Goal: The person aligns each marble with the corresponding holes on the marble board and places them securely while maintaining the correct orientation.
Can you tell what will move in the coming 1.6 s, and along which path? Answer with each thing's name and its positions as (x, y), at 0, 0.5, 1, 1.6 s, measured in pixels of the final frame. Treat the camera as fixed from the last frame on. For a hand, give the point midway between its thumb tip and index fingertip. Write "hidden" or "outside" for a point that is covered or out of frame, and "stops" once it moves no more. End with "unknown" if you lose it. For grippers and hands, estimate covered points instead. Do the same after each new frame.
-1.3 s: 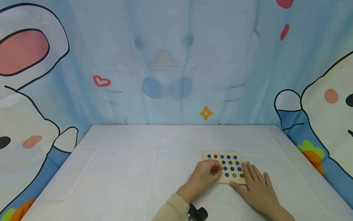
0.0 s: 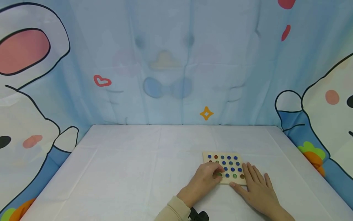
left hand: (231, 172) (229, 169) (220, 164) unknown

